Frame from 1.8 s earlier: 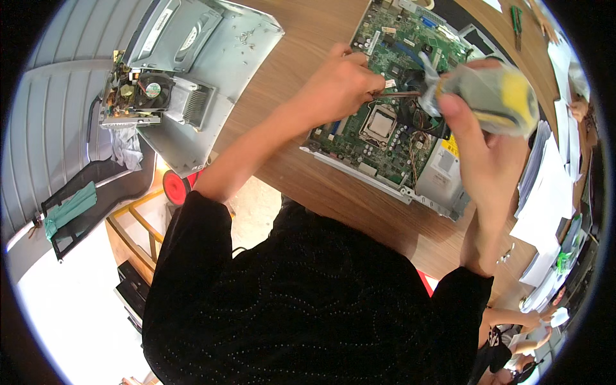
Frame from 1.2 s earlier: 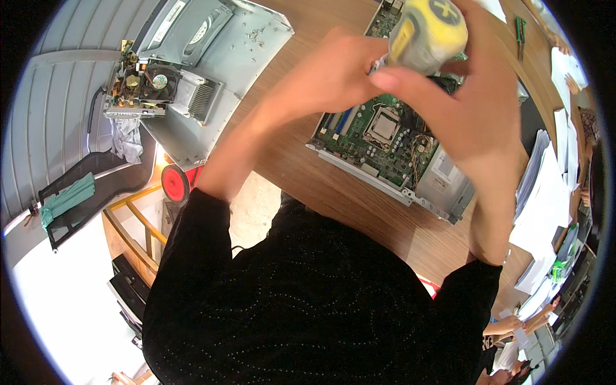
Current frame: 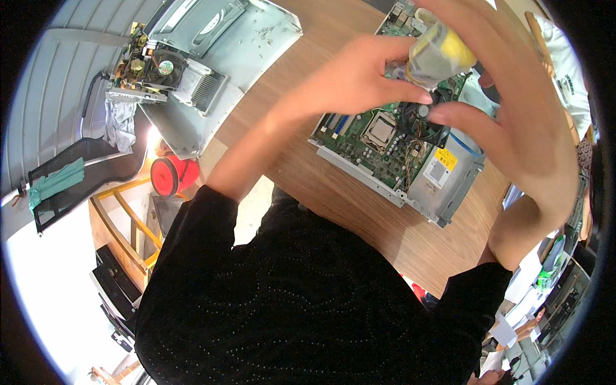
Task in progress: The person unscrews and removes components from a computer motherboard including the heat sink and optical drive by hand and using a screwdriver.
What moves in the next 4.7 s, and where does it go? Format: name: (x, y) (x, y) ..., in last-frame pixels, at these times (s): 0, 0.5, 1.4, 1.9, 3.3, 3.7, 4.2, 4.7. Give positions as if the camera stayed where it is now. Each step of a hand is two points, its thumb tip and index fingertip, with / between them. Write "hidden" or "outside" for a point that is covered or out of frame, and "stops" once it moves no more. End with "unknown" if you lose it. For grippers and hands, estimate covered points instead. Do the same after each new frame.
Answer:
yellow and gray screwdriver with plastic-wrapped handle: (433, 60) (439, 68) (434, 73) (435, 81) (436, 82) (463, 92) (480, 196) (473, 204)
left hand: (422, 106)/(432, 50) (419, 112)/(418, 82) (430, 118)/(432, 78) (427, 125)/(432, 86) (418, 116)/(419, 76) (302, 42)/(301, 22) (249, 47)/(250, 39) (239, 45)/(239, 38)
right hand: (451, 94)/(439, 31) (457, 109)/(450, 53) (451, 104)/(448, 53) (440, 106)/(433, 47) (411, 52)/(464, 65) (483, 73)/(501, 67) (520, 215)/(515, 193) (511, 225)/(506, 204)

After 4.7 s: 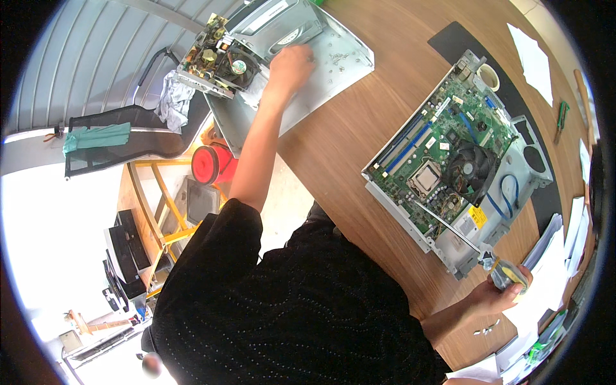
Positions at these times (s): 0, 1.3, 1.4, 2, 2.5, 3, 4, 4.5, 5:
yellow and gray screwdriver with plastic-wrapped handle: (491, 262) (485, 257) (485, 258) (492, 261) (484, 254) (483, 253) (473, 251) (472, 241) (475, 236)
small silver screw: hidden hidden hidden (386, 150) (399, 156) (394, 155) (382, 159) (381, 161) (389, 168)
left hand: (309, 64)/(310, 57) (347, 56)/(349, 50) (347, 54)/(350, 49) (381, 153)/(384, 146) (393, 157)/(401, 145) (389, 156)/(398, 150) (379, 164)/(377, 150) (375, 161)/(375, 159) (384, 170)/(390, 160)
right hand: (520, 288)/(521, 268) (512, 276)/(512, 259) (512, 277)/(512, 260) (521, 301)/(521, 269) (515, 297)/(515, 265) (514, 296)/(513, 264) (504, 289)/(499, 260) (503, 274)/(496, 244) (508, 262)/(497, 240)

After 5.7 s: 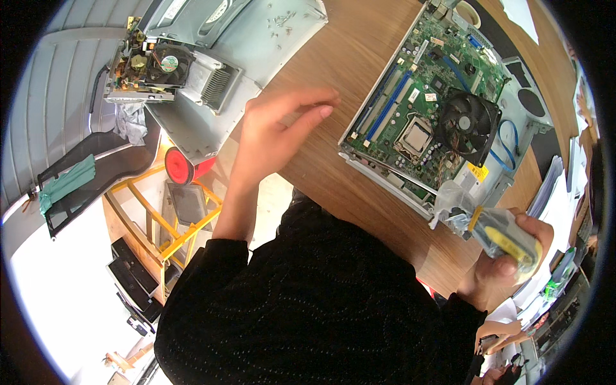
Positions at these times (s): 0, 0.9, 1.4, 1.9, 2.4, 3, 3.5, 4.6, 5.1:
yellow and gray screwdriver with plastic-wrapped handle: (470, 219) (409, 207) (345, 155) hidden hidden (224, 166) (319, 115) (354, 69) (380, 108)
left hand: (325, 109)/(331, 94) (340, 124)/(347, 108) (351, 164)/(364, 130) (288, 142)/(271, 98) (289, 147)/(270, 108) (284, 153)/(264, 119) (335, 149)/(331, 102) (345, 128)/(339, 81) (373, 140)/(360, 70)
right hand: (508, 264)/(527, 216) (380, 254)/(446, 195) (364, 161)/(395, 83) (355, 176)/(372, 101) (356, 179)/(366, 96) (339, 158)/(329, 75) (360, 180)/(313, 105) (385, 141)/(447, 90) (382, 177)/(380, 71)

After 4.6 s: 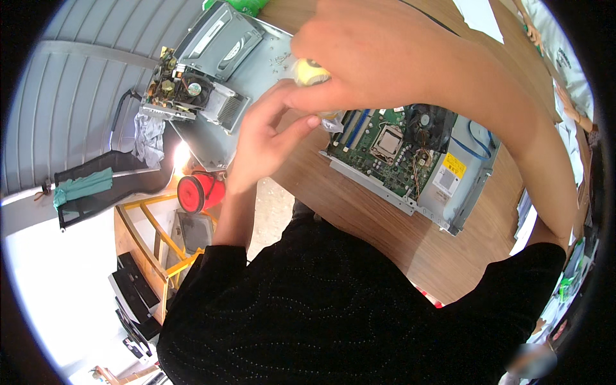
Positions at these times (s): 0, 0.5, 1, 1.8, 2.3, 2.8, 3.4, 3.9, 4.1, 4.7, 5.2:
yellow and gray screwdriver with plastic-wrapped handle: (312, 75) (328, 94) (320, 117) (306, 127) (291, 138) (278, 148) (298, 144) (318, 140) (333, 123) (462, 201) (491, 265)
left hand: (318, 122)/(312, 91) (335, 124)/(323, 81) (329, 154)/(329, 120) (325, 150)/(326, 123) (304, 166)/(299, 138) (310, 167)/(299, 127) (314, 149)/(305, 115) (336, 153)/(342, 133) (336, 155)/(340, 127) (288, 69)/(284, 64) (296, 55)/(295, 52)
right hand: (317, 97)/(362, 71) (322, 120)/(313, 66) (347, 148)/(325, 93) (331, 138)/(332, 115) (306, 141)/(328, 119) (331, 136)/(341, 114) (296, 132)/(310, 119) (280, 146)/(322, 127) (301, 128)/(342, 112) (544, 217)/(529, 183) (543, 272)/(532, 257)

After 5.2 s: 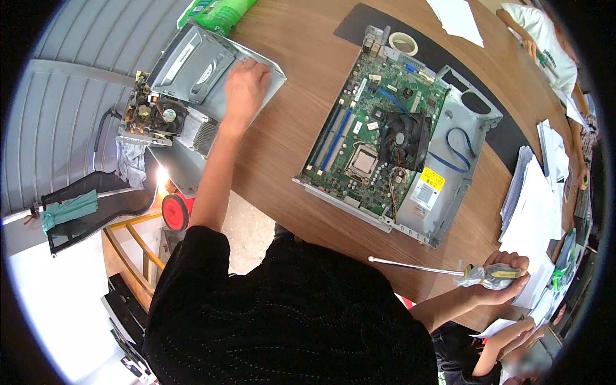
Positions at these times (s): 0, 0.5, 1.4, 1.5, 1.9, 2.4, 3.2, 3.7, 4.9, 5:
yellow and gray screwdriver with plastic-wrapped handle: (473, 275) (480, 273) (474, 268) (473, 268) (472, 269) (472, 270) (480, 269) (425, 187) (366, 119) (367, 124)
small silver screw: hidden (300, 119) (340, 162) (341, 167) (341, 169) (342, 169) (343, 169) (344, 169) hidden hidden
left hand: (268, 75)/(267, 73) (297, 121)/(292, 116) (331, 163)/(338, 160) (332, 167)/(336, 163) (332, 174)/(333, 165) (332, 174)/(335, 165) (332, 171)/(331, 168) (339, 166)/(348, 152) (343, 165)/(345, 159) (340, 167)/(343, 160)
right hand: (527, 279)/(515, 265) (538, 258)/(520, 246) (532, 250)/(511, 239) (532, 251)/(512, 240) (530, 254)/(511, 242) (528, 255)/(510, 243) (540, 262)/(524, 237) (498, 203)/(495, 169) (326, 103)/(361, 92) (314, 121)/(347, 107)

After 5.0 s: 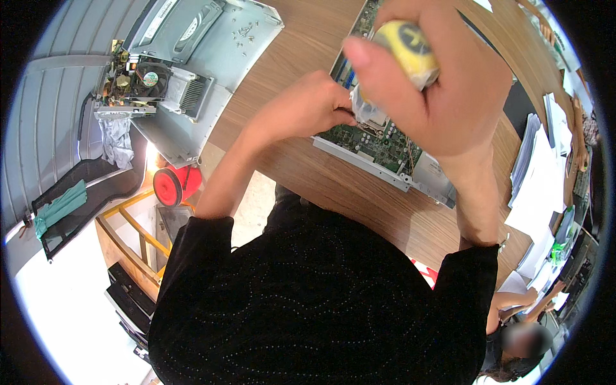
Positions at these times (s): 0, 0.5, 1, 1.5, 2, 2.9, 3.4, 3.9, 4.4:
yellow and gray screwdriver with plastic-wrapped handle: (393, 65) (394, 80) (380, 81) (390, 121) (381, 105) (388, 108) (405, 132) (401, 165) (420, 165)
left hand: (352, 118)/(355, 111) (355, 123)/(357, 115) (361, 125)/(361, 110) (360, 127)/(369, 113) (364, 121)/(377, 103) (362, 128)/(366, 121) (368, 134)/(368, 129) (355, 123)/(360, 112) (224, 50)/(222, 42)
right hand: (347, 47)/(391, 31) (385, 103)/(437, 74) (393, 119)/(420, 57) (412, 157)/(396, 88) (402, 152)/(385, 83) (402, 165)/(402, 117) (421, 182)/(397, 142) (408, 179)/(432, 163) (454, 204)/(500, 166)

